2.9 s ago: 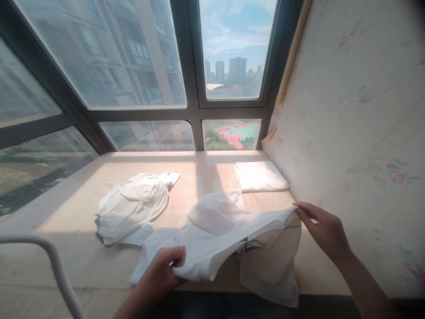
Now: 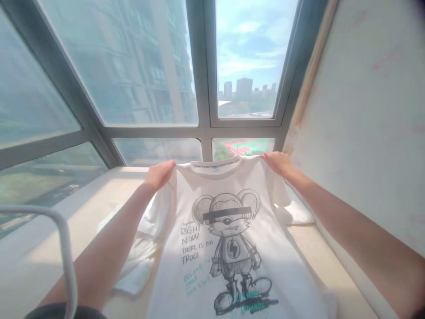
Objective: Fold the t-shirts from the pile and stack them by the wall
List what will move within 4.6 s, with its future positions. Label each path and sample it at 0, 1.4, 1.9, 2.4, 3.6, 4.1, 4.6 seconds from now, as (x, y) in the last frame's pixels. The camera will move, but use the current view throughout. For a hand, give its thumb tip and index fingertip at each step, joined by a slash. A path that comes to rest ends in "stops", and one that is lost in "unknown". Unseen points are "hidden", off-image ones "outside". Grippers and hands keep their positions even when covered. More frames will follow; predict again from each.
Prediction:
white t-shirt with cartoon mouse print: (232, 261) (228, 223) (230, 226) (228, 225) stops
left hand: (173, 165)/(174, 168) (165, 259)/(168, 255) (155, 266)/(156, 261) unknown
right hand: (261, 153)/(265, 160) (319, 300)/(302, 281) (310, 278)/(303, 284) (308, 258)/(301, 247) (316, 280)/(306, 273) stops

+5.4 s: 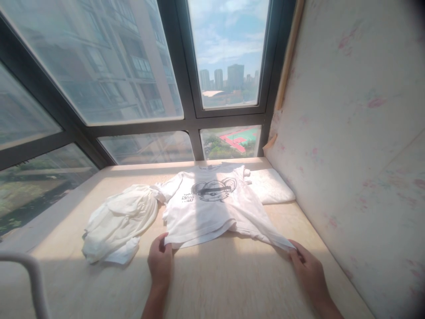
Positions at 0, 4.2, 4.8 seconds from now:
white t-shirt with cartoon mouse print: (214, 210) (228, 214) (228, 214)
left hand: (168, 243)/(167, 236) (156, 289)/(159, 284) (185, 212)/(187, 206)
right hand: (291, 248)/(287, 243) (283, 254)/(274, 246) (205, 224)/(198, 222)

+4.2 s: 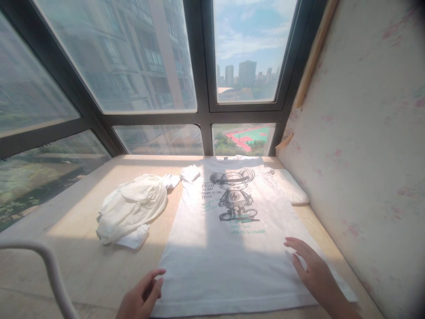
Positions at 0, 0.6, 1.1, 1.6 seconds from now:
left hand: (166, 275)/(168, 271) (194, 204)/(196, 199) (185, 174)/(182, 173) unknown
right hand: (295, 255)/(284, 247) (214, 218)/(207, 216) (215, 219)/(208, 220) (215, 218)/(208, 219)

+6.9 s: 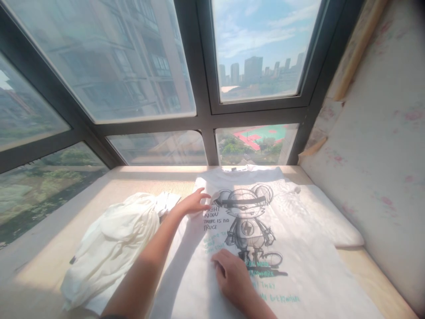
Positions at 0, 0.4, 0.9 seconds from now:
left hand: (206, 201)/(206, 191) (207, 214)/(202, 203) (187, 236)/(184, 222)

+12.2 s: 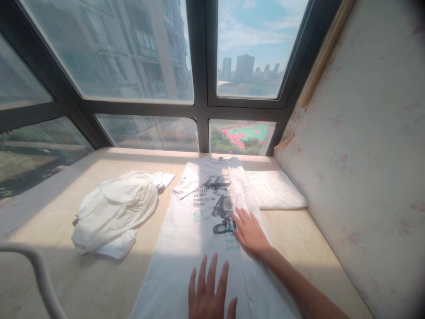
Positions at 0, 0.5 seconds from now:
left hand: (224, 290)/(221, 262) (205, 281)/(203, 256)

